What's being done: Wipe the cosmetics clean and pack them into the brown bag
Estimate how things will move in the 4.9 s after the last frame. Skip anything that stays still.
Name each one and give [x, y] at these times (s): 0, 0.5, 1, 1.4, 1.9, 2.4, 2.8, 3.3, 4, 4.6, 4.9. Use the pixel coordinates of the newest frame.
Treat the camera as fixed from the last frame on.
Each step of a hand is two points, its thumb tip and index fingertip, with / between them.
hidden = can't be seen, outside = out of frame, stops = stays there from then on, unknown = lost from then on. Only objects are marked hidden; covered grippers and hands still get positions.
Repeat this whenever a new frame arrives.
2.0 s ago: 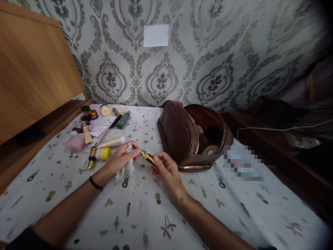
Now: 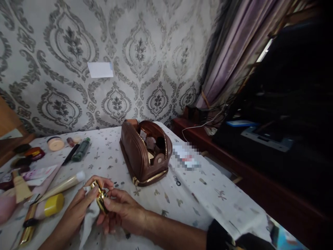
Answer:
gold cosmetic tube: [100, 197] [100, 195] [100, 187] [109, 192] [107, 205] [103, 200] [99, 198] [102, 198] [170, 142] [165, 145] [160, 148]
white wipe: [91, 214] [92, 212] [96, 216] [102, 220] [97, 224] [81, 229] [76, 222] [86, 226] [151, 205] [154, 193] [155, 193]
left hand: [101, 184]/[105, 183] [103, 194]/[99, 197] [107, 189]/[109, 187] [116, 196]/[117, 193] [103, 192]/[100, 214] [102, 178]/[103, 205] [98, 176]/[99, 194] [108, 184]/[104, 196] [165, 175]/[163, 158] [156, 189]/[162, 167] [156, 190]/[161, 167]
right hand: [107, 199]/[102, 202] [109, 198]/[97, 205] [110, 190]/[100, 197] [103, 194]/[105, 184] [105, 198]/[107, 195] [107, 194]/[106, 193] [107, 193]/[107, 190] [110, 190]/[109, 188] [176, 141]/[174, 137] [167, 144]/[163, 141] [163, 148]/[158, 145]

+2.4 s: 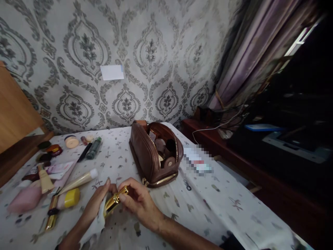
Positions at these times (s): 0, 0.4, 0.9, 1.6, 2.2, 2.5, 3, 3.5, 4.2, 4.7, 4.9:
gold cosmetic tube: [116, 199] [112, 197] [115, 197] [178, 147] [176, 150] [171, 153] [170, 157] [167, 162] [162, 160] [161, 160] [159, 157]
white wipe: [96, 224] [91, 218] [100, 222] [161, 208] [164, 196] [164, 197] [164, 201] stops
left hand: [114, 179]/[114, 203] [110, 176]/[110, 192] [119, 184]/[115, 195] [175, 179]/[173, 162] [166, 193]/[172, 171] [165, 194]/[170, 171] [167, 197]/[169, 170] [165, 197]/[170, 171] [166, 198]/[170, 172] stops
right hand: [120, 195]/[118, 193] [119, 193]/[119, 191] [123, 191]/[121, 189] [188, 146]/[185, 142] [178, 148]/[173, 145] [174, 152]/[168, 149] [173, 156]/[173, 158] [169, 163]/[170, 161] [166, 163]/[164, 159] [165, 161]/[163, 162] [161, 167]/[156, 168]

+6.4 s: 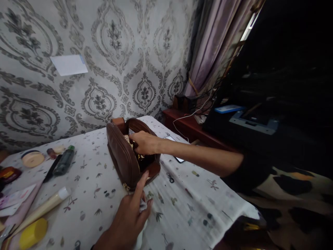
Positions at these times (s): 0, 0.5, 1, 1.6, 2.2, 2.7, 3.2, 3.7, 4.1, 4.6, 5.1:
white wipe: [143, 214] [142, 203] [129, 222] [77, 225] [80, 224] [77, 224] [74, 219] [75, 212] [41, 202] outside outside
left hand: [149, 199]/[145, 171] [148, 198]/[147, 171] [136, 211]/[144, 191] [75, 210]/[85, 193] [79, 209]/[87, 208] [74, 207]/[80, 214] [73, 200]/[71, 217] [74, 199]/[75, 205] [34, 200]/[40, 198] outside outside
right hand: [137, 150]/[131, 146] [134, 135]/[137, 140] [140, 191]/[155, 205] [72, 219]/[77, 227] [81, 213]/[78, 219] [78, 213]/[81, 209] [80, 214]/[84, 207] [78, 212]/[79, 208] [80, 211]/[81, 209] stops

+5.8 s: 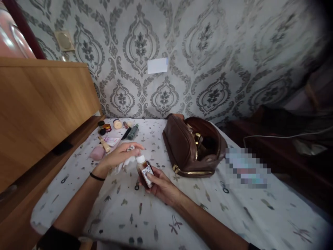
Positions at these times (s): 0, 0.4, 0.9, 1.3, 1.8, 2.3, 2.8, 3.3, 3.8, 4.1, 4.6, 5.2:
white wipe: [125, 162] [143, 162] [133, 157] [136, 161] [141, 164] [142, 165] [158, 177] [144, 163] [155, 175] [143, 161] [153, 170] [149, 169]
amber bottle with white cap: [146, 172] [151, 168] [147, 169] [151, 171] [154, 168] [151, 171] [154, 162] [154, 168] [160, 161] [156, 168] [158, 164] [157, 165]
left hand: [140, 149]/[142, 149] [148, 154]/[149, 151] [141, 151]/[141, 156] [144, 158]/[142, 164] [146, 156]/[149, 151] [144, 157]/[144, 147] [160, 179]/[165, 163] [146, 160]/[149, 151] [156, 179]/[164, 168] [146, 163]/[148, 157] [153, 172]/[159, 166] [151, 169]/[156, 164]
right hand: [147, 172]/[141, 169] [150, 168]/[146, 165] [143, 181]/[147, 164] [147, 170]/[148, 167] [157, 158]/[149, 169] [153, 164]/[149, 168] [160, 158]/[151, 160] [156, 161]/[149, 162] [164, 154]/[158, 159] [159, 158]/[152, 167] [159, 158]/[156, 161] [159, 160]/[154, 162]

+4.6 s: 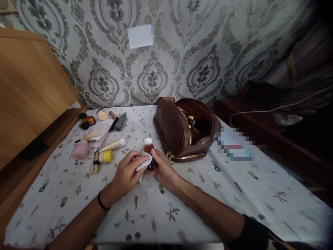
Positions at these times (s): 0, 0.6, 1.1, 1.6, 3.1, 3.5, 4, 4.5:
white wipe: [145, 162] [141, 163] [148, 172] [139, 164] [138, 168] [134, 163] [148, 168] [148, 169]
left hand: [145, 164]/[151, 158] [142, 162]/[147, 156] [149, 174]/[156, 171] [144, 164]/[148, 160] [144, 163]/[147, 158] [137, 155]/[139, 150] [148, 170]/[155, 164] [149, 171]/[155, 165]
right hand: [151, 148]/[147, 152] [150, 151]/[146, 153] [153, 147]/[145, 149] [152, 149]/[145, 149] [152, 148]/[149, 148] [150, 151]/[146, 153] [153, 145]/[148, 150] [157, 144]/[151, 146]

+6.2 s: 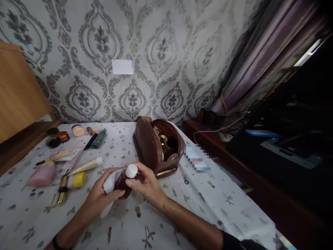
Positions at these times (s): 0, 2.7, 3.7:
white wipe: [110, 184] [129, 202] [126, 202]
amber bottle with white cap: [126, 182] [170, 146] [172, 148]
left hand: [124, 188]/[122, 171] [129, 192]/[131, 207] [132, 199]/[138, 192]
right hand: [125, 181]/[125, 171] [173, 149]/[177, 156] [172, 143]/[176, 151]

